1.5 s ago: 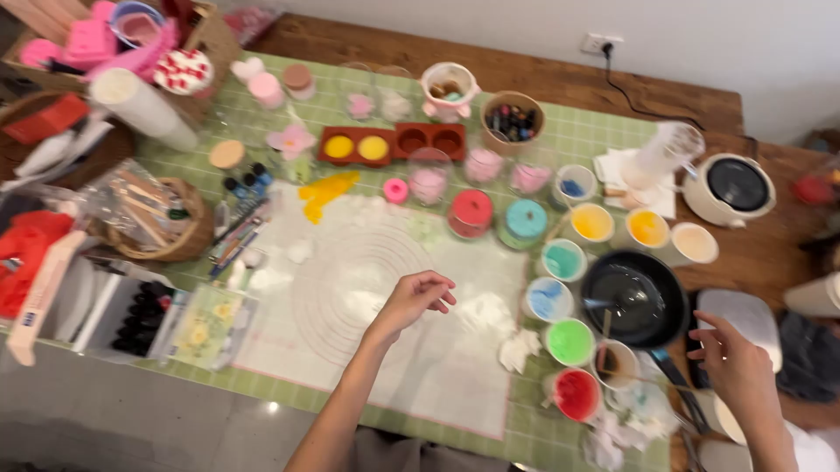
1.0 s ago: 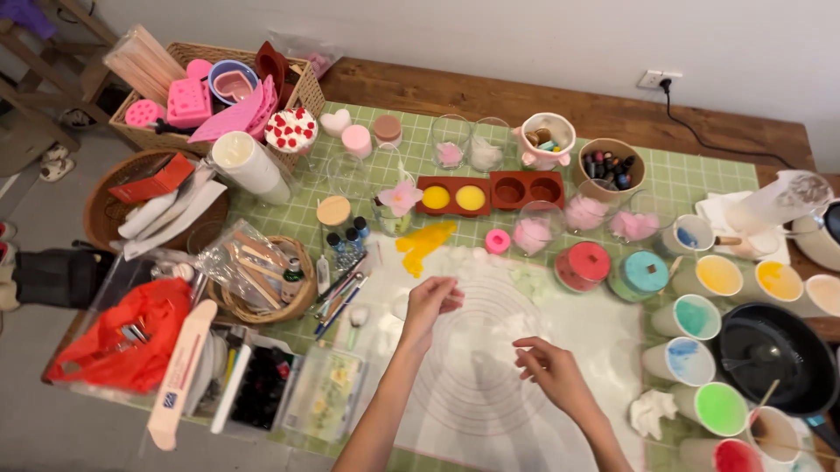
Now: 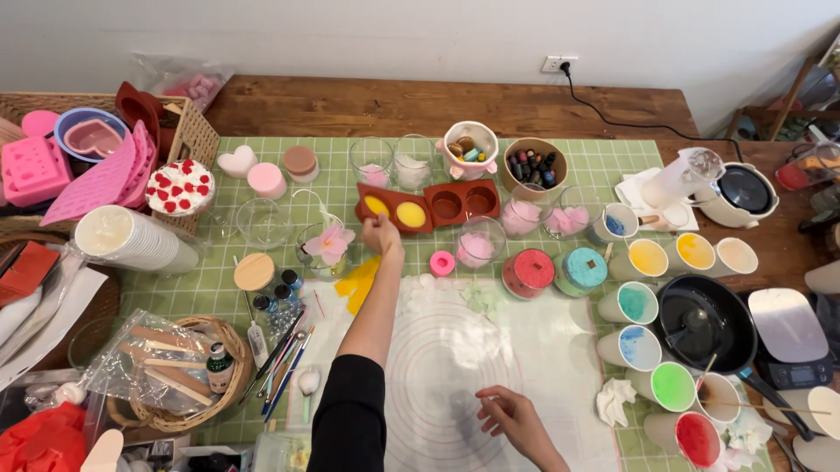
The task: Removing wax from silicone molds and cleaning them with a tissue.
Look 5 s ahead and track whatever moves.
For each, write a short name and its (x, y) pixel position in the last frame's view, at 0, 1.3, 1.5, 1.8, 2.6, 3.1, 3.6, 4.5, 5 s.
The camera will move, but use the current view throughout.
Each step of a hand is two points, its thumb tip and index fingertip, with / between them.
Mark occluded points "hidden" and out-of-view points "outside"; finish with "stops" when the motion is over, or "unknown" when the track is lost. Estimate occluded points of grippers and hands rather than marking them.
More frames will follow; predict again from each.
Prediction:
red-brown two-cavity silicone mold: (394, 210) outside outside outside outside outside outside outside outside
bright yellow wax disc: (377, 206) outside outside outside outside outside outside outside outside
lighter yellow wax disc: (411, 214) outside outside outside outside outside outside outside outside
left hand: (379, 211)/(380, 222) (456, 456)/(449, 433) (448, 454)/(449, 446) (431, 431)/(435, 436) (429, 436)/(434, 437) (433, 439)/(436, 447) (439, 430)/(448, 429) outside/(459, 437) outside/(462, 453)
right hand: (487, 402)/(478, 397) outside/(485, 463) outside/(485, 467) outside outside (504, 455)/(492, 461) (522, 445)/(494, 437) (532, 437)/(516, 434) (539, 434)/(510, 420)

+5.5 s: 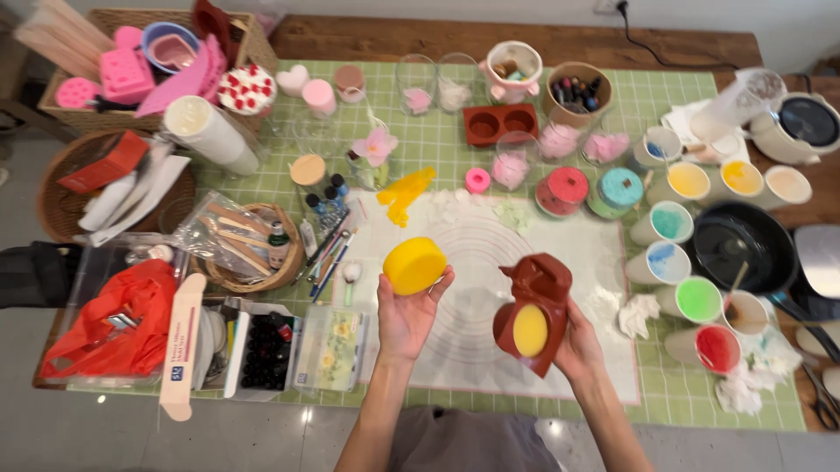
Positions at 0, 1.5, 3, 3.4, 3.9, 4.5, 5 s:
red-brown two-cavity silicone mold: (533, 309) (499, 236) (497, 239) (500, 257) (499, 263) (500, 268) (512, 272)
bright yellow wax disc: (415, 265) (363, 108) (349, 111) stops
lighter yellow wax disc: (529, 330) (486, 259) (492, 252) (488, 271) (484, 284) (484, 294) (490, 295)
left hand: (385, 278)/(422, 252) (359, 125)/(361, 95) (468, 246)/(465, 261) (462, 257)/(462, 261) (449, 264)/(454, 274) (445, 274)/(451, 280) (456, 272)/(464, 276)
right hand: (568, 297)/(543, 285) (524, 228)/(505, 225) (522, 243)/(508, 237) (531, 261)/(512, 250) (528, 267)/(510, 259) (523, 270)/(503, 262) (527, 283)/(506, 276)

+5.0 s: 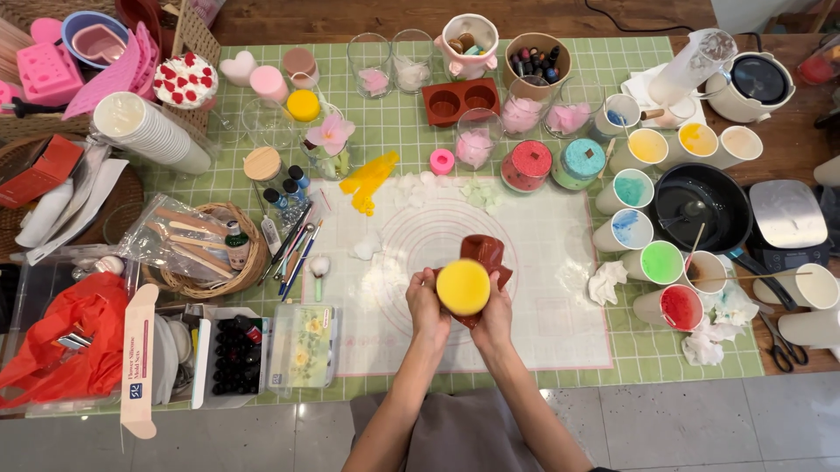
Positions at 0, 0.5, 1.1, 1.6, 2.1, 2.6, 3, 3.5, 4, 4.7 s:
red-brown two-cavity silicone mold: (483, 262) (506, 280) (491, 270) (469, 252) (454, 230) (439, 221) (433, 230) (433, 228) (430, 216) (431, 168)
lighter yellow wax disc: (463, 287) (470, 284) (445, 274) (406, 257) (233, 95) (251, 18) (249, 51) (233, 78) (218, 103) (235, 79)
left hand: (427, 268)/(435, 271) (449, 268)/(467, 254) (426, 255)/(439, 245) (390, 248)/(405, 240) (236, 110)/(235, 89) (266, 33)/(234, 15) (250, 73)/(236, 39) (237, 79)/(228, 69) (243, 98)/(228, 86) (276, 103)/(273, 70)
right hand: (498, 273)/(477, 267) (523, 274)/(511, 260) (513, 257)/(493, 251) (493, 235)/(473, 227) (477, 211)/(459, 210) (455, 205)/(440, 206) (448, 219)/(437, 220) (449, 219)/(437, 220) (447, 204)/(434, 206) (449, 151)/(436, 151)

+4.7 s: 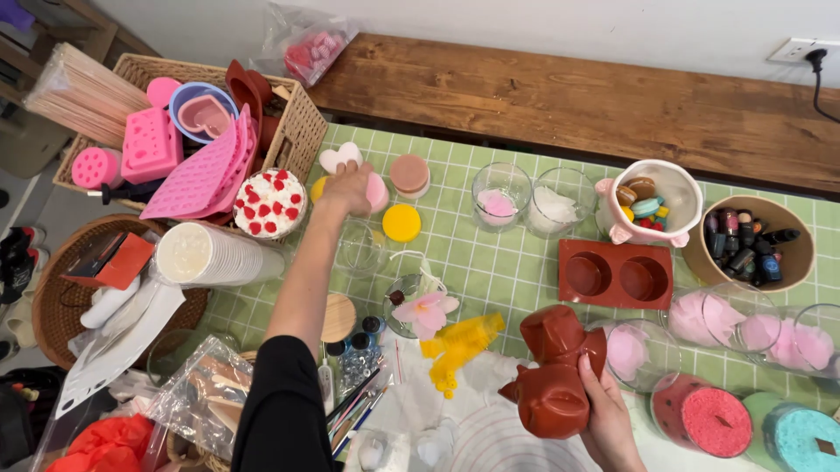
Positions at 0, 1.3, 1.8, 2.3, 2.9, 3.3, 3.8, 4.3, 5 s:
red-brown two-cavity silicone mold: (556, 374) (556, 380) (560, 380) (558, 379) (558, 385) (559, 385) (570, 394) (561, 392) (578, 393)
bright yellow wax disc: (402, 222) (402, 222) (402, 222) (402, 222) (402, 222) (402, 222) (402, 222) (414, 225) (452, 219)
pink wax disc: (373, 190) (363, 176) (373, 135) (380, 158) (367, 161) stops
pale pinkish-white wax disc: hidden (374, 206) (374, 206) (374, 206) (380, 207) (402, 177) (453, 223) stops
left hand: (365, 213)/(369, 170) (374, 201)/(352, 158) (378, 155)/(359, 111) (377, 176)/(380, 136) (398, 206)/(379, 185) (406, 194)/(392, 161) (446, 242)/(458, 208) (409, 248)/(415, 204) (444, 242)/(461, 202)
right hand: (590, 362)/(566, 344) (587, 368)/(560, 354) (591, 367)/(569, 353) (589, 367)/(566, 360) (593, 373)/(565, 360) (595, 373)/(564, 362) (607, 383)/(578, 367) (600, 381)/(570, 366) (619, 383)/(588, 368)

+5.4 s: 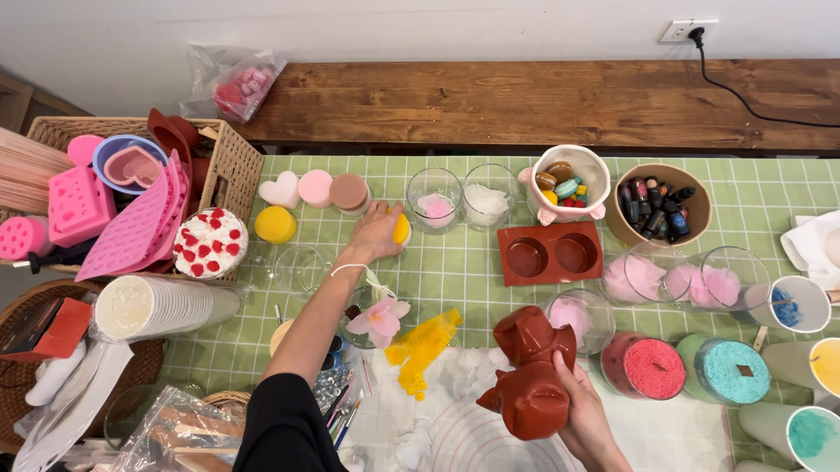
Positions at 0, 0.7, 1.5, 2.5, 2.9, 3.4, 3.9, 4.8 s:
red-brown two-cavity silicone mold: (530, 372) (514, 370) (523, 370) outside outside outside outside outside
bright yellow wax disc: (398, 229) (365, 236) (326, 215) (297, 239) (297, 239) (297, 239) hidden hidden
pale pinkish-white wax disc: (404, 239) (370, 246) hidden (306, 253) (306, 253) (306, 253) hidden hidden
left hand: (397, 252)/(401, 210) (366, 262)/(367, 219) (344, 234)/(317, 201) outside outside outside outside outside
right hand: (564, 358)/(538, 350) (544, 353)/(518, 343) (552, 352)/(526, 343) outside/(564, 454) outside outside outside outside

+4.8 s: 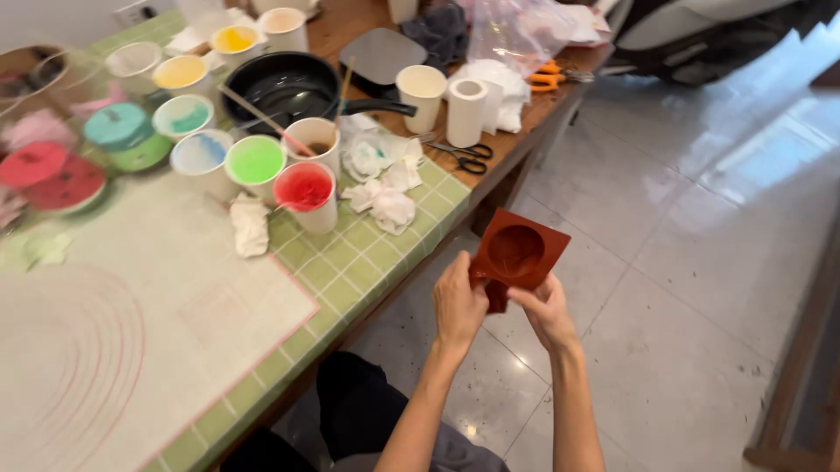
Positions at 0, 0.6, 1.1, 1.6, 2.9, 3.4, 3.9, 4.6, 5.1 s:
red-brown two-cavity silicone mold: (514, 258) (548, 271) (573, 260) (569, 252) (518, 53) outside outside stops
left hand: (480, 276)/(478, 266) (515, 324)/(496, 299) (518, 307)/(518, 290) (507, 275)/(503, 274) (500, 46)/(497, 50) outside outside outside outside
right hand: (509, 291)/(514, 257) (540, 280)/(554, 263) (566, 281)/(565, 265) (543, 280)/(556, 259) (590, 59)/(589, 52) (569, 46)/(573, 33) (570, 51)/(574, 51) (584, 48)/(584, 48) (574, 55)/(573, 53)

